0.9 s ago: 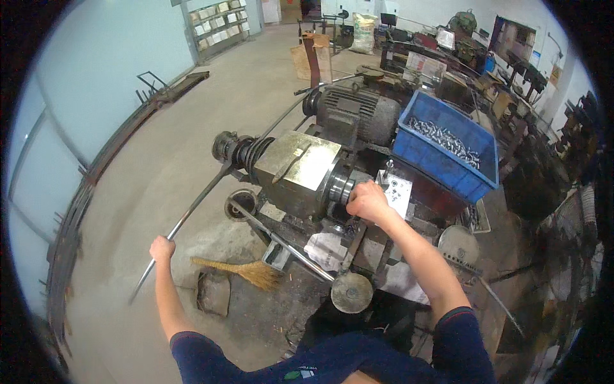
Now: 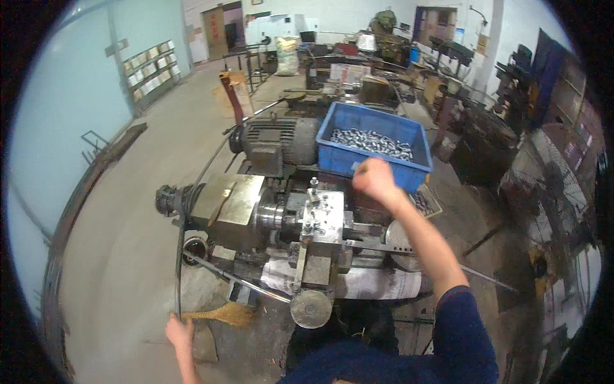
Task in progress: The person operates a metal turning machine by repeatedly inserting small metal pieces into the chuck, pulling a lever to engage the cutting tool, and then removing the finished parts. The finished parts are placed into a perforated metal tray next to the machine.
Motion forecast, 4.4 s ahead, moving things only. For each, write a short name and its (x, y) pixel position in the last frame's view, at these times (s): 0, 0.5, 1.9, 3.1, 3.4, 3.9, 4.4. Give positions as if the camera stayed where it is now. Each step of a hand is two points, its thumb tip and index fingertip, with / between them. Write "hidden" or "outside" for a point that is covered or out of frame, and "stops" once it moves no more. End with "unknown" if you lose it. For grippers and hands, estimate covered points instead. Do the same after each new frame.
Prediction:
long curved steel lever: (179, 254) hidden (265, 291) (181, 243) (179, 268) (171, 260) (160, 262)
short steel lever with round hub: (245, 283) (258, 290) (244, 282) stops
small metal sleeve: hidden hidden (335, 303) (294, 216) (289, 218) (296, 216) hidden
left hand: (187, 320)/(177, 318) (260, 290)/(260, 272) (323, 295)/(331, 297) (194, 297)/(178, 279) (193, 332)/(180, 330) (160, 320)/(155, 319) (166, 285)/(158, 280)
right hand: (356, 184)/(356, 176) (491, 177)/(491, 158) (345, 330)/(343, 322) (303, 231)/(302, 226) (297, 228)/(293, 223) (296, 222)/(295, 218) (313, 232)/(304, 223)

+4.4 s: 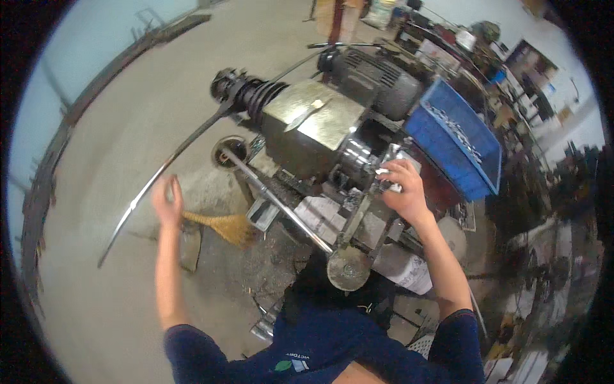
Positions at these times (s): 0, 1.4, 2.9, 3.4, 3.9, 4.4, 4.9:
long curved steel lever: (182, 149) (182, 149) (182, 149) (182, 149) (193, 142) (218, 145) (207, 141)
long feed lever with large disc: (475, 307) (434, 296) (468, 282) stops
small metal sleeve: hidden (360, 164) (360, 164) (359, 164) (350, 153) (363, 163) hidden
left hand: (184, 183)/(176, 175) (246, 170)/(244, 187) (257, 220)/(248, 210) (139, 200)/(133, 198) (146, 222)/(143, 232) (187, 258)/(174, 260) (292, 215)/(292, 204)
right hand: (388, 192)/(384, 178) (403, 340)/(406, 337) (443, 287)/(447, 277) (370, 179)/(369, 168) (356, 174)/(358, 165) (380, 176)/(381, 170) (459, 245)/(468, 231)

